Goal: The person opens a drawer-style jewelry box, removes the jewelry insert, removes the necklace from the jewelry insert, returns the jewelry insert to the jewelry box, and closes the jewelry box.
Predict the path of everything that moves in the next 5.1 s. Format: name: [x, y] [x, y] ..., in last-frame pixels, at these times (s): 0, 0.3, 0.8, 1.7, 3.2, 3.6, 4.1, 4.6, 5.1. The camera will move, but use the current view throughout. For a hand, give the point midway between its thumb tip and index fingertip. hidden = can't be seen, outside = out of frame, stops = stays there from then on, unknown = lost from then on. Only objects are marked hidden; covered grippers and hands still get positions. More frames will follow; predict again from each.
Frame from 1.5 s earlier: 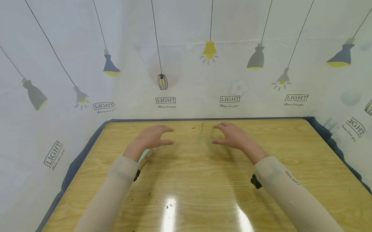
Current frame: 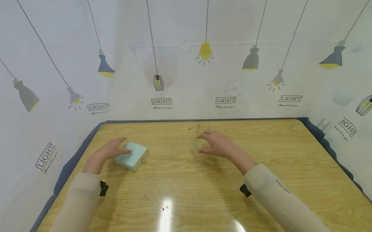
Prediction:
light blue drawer-style jewelry box: [133, 157] [133, 157] [134, 156] [143, 156] [171, 154] [173, 152] [176, 150] [178, 146] [180, 146]
left hand: [133, 143] [133, 145] [134, 146] [143, 146] [166, 145] [169, 144] [175, 147] stops
right hand: [198, 143] [197, 143] [190, 145] [184, 148] [183, 154] [185, 152] [186, 150] [190, 148] [190, 148]

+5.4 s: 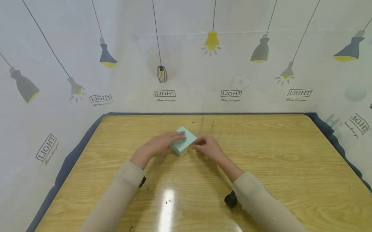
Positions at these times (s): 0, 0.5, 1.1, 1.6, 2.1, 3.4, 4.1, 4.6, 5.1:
right hand: [194, 144] [192, 145] [191, 146] [189, 147] [189, 148] [190, 150] [191, 151] stops

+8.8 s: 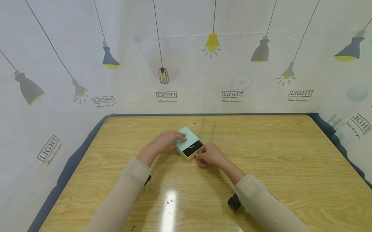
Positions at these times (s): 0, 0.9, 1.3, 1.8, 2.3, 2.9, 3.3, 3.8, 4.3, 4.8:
silver necklace: [192, 146] [193, 147] [193, 148] [194, 148] [194, 149] [195, 149] [195, 150] stops
right hand: [196, 156] [198, 157] [198, 158] [199, 159] [200, 159] [201, 160] [201, 161] [202, 162] stops

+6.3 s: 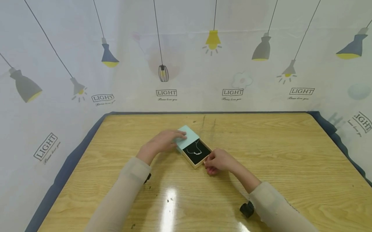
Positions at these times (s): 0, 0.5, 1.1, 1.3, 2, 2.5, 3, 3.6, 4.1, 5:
black jewelry insert: [197, 151] [197, 151] [194, 152] [194, 152] [194, 152] [194, 152] [190, 152] [189, 153] [190, 153] [193, 152]
right hand: [205, 164] [205, 164] [207, 153] [205, 149] [198, 146] [197, 149] [197, 149] [196, 146] [195, 147] [196, 143]

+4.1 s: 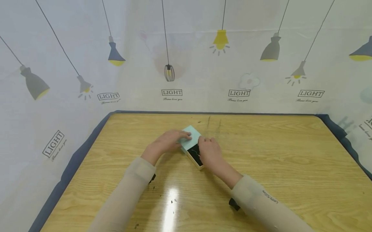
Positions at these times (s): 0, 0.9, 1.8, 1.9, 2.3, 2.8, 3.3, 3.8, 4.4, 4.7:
black jewelry insert: [195, 154] [198, 154] [202, 151] [202, 151] [202, 150] [202, 143] [202, 139] [204, 135] stops
silver necklace: [198, 154] [200, 154] [202, 153] [203, 152] [203, 151] [203, 146] [203, 142] [205, 139] stops
right hand: [200, 148] [201, 144] [205, 139] [205, 139] [205, 138] [206, 134] [206, 130] [209, 126] stops

